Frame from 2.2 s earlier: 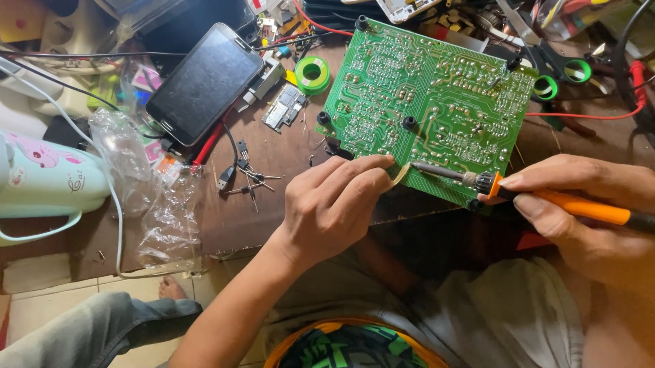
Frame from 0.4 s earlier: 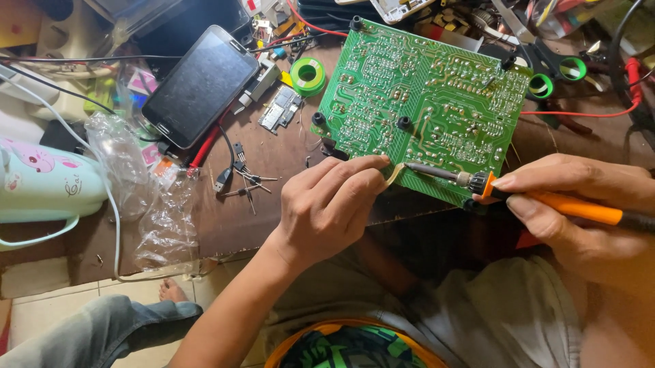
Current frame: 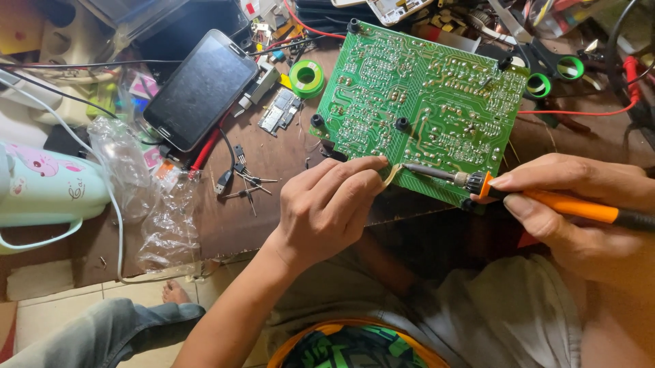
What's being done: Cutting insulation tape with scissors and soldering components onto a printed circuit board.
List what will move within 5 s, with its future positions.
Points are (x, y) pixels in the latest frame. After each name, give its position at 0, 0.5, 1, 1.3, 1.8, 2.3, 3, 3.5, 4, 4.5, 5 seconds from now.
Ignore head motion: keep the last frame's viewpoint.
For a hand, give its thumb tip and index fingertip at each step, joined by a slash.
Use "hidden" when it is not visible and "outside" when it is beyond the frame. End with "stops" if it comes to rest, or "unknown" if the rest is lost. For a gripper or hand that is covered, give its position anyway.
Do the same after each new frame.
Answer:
orange and black soldering iron: (525, 195) (525, 195) (526, 195) (524, 197) (524, 197) (523, 196) (556, 186) (633, 149) (618, 143) (620, 139) (619, 137)
small white spool with green label: hidden hidden hidden hidden hidden hidden hidden (276, 167) (273, 164) (269, 192) (272, 187)
left hand: (376, 180)/(376, 183) (376, 179)/(376, 181) (375, 178)/(378, 181) (373, 177)/(377, 182) (373, 178)/(376, 182) (375, 179)/(375, 182) (340, 174)/(340, 170) (297, 140)/(289, 140) (291, 134)/(288, 134) (293, 169)/(281, 183) (315, 184)/(307, 187)
right hand: (511, 193)/(503, 182) (511, 194)/(503, 183) (512, 192)/(506, 181) (508, 198)/(501, 186) (508, 198)/(499, 188) (510, 198)/(499, 189) (531, 196)/(550, 170) outside/(640, 151) (652, 153)/(628, 132) (647, 149)/(627, 130) (645, 148)/(624, 128)

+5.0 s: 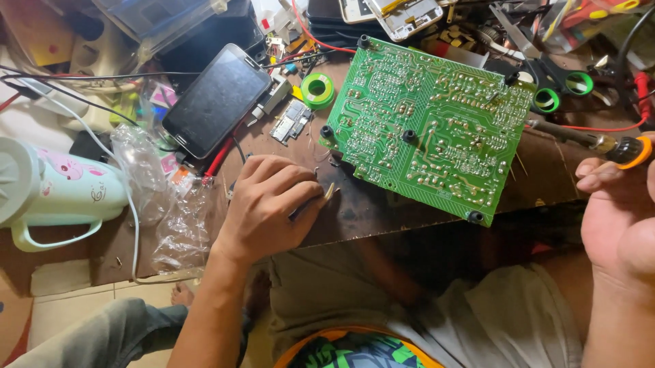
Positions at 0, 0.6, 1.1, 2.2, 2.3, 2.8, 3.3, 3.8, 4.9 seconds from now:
circuit board with heat sinks: (428, 128) (428, 128) (428, 128) (433, 126) (432, 126) (434, 130) (433, 131) (446, 134) (468, 144)
orange and black soldering iron: (629, 151) (624, 157) (616, 160) (566, 180) (567, 180) (599, 149) (580, 158) (601, 181) outside
left hand: (324, 191)/(317, 194) (342, 195)/(319, 146) (340, 181)/(319, 134) (387, 195)/(347, 77) (391, 193)/(352, 81) (389, 194)/(358, 88) (385, 200)/(356, 89) (385, 196)/(358, 88) (381, 199)/(347, 91)
right hand: outside/(635, 142) (654, 168)/(633, 142) (645, 174)/(624, 149) (537, 175)/(546, 155) (543, 173)/(550, 153) (510, 164)/(563, 130) (508, 174)/(551, 138) (549, 198)/(574, 165) (630, 144)/(620, 131)

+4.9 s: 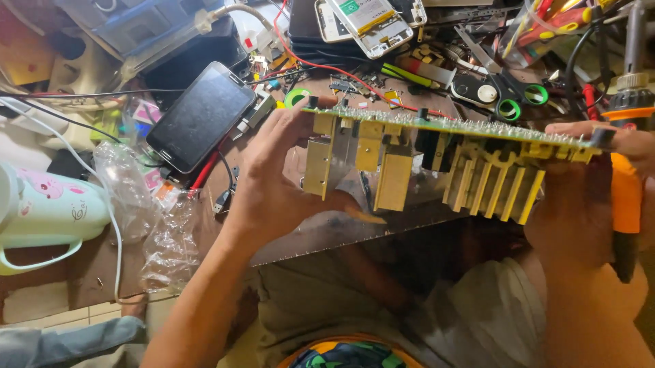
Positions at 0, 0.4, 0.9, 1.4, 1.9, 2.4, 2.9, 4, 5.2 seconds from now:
circuit board with heat sinks: (440, 151) (431, 131) (404, 145) (393, 148) (389, 157) (391, 157) (403, 155) (403, 154) (396, 136)
orange and black soldering iron: (627, 153) (600, 163) (596, 171) (647, 144) (618, 147) (616, 146) (550, 131) (525, 123) (511, 139)
left hand: (363, 204)/(326, 105) (329, 162)/(303, 77) (314, 95)/(301, 130) (457, 74)/(390, 63) (463, 119)/(399, 88) (462, 115)/(411, 84) (379, 193)/(350, 129) (385, 212)/(376, 172) (351, 174)/(347, 145)
right hand: (579, 147)/(570, 136) (541, 146)/(587, 140) (544, 170)/(587, 151) (607, 155)/(626, 142) (566, 160)/(606, 141) (565, 153)/(594, 136) (530, 139)/(518, 127) (438, 160)/(494, 122) (413, 166)/(478, 146)

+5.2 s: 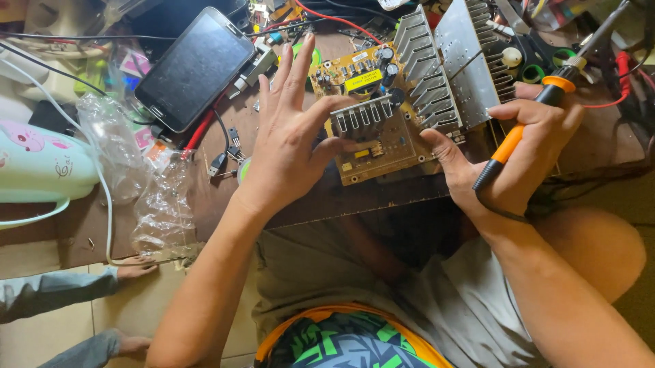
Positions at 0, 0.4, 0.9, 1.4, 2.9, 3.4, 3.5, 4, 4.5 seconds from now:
orange and black soldering iron: (542, 102) (597, 147) (541, 240) (528, 233) (541, 201) stops
left hand: (356, 139)/(354, 106) (377, 159)/(382, 125) (379, 143)/(402, 146) (397, 141)/(399, 143) (267, 133)/(265, 131) stops
right hand: (426, 131)/(502, 111) (535, 189)/(551, 152) (532, 230)/(521, 208) (514, 223)/(499, 204) (530, 182)/(523, 172) (528, 178)/(519, 171) stops

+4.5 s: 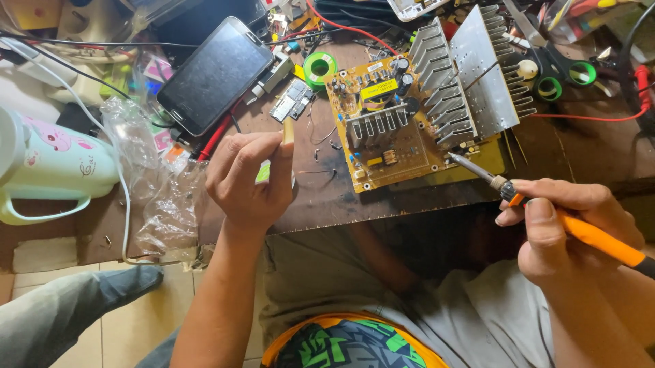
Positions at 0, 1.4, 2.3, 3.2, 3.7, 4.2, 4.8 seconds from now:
orange and black soldering iron: (553, 212) (540, 209) (553, 213) stops
short piece of solder wire: (326, 136) (326, 136) hidden hidden hidden hidden (350, 188)
left hand: (284, 143)/(281, 143) (300, 125)/(296, 117) (266, 123)/(283, 124) (316, 142)/(296, 122) (321, 128)/(322, 110) (270, 131)/(274, 122) (324, 187)/(318, 185)
right hand: (540, 192)/(531, 186) (539, 199)/(522, 187) (549, 203)/(544, 192) (548, 203)/(542, 190) (546, 205)/(541, 190) (546, 204)/(538, 186) (549, 197)/(541, 185)

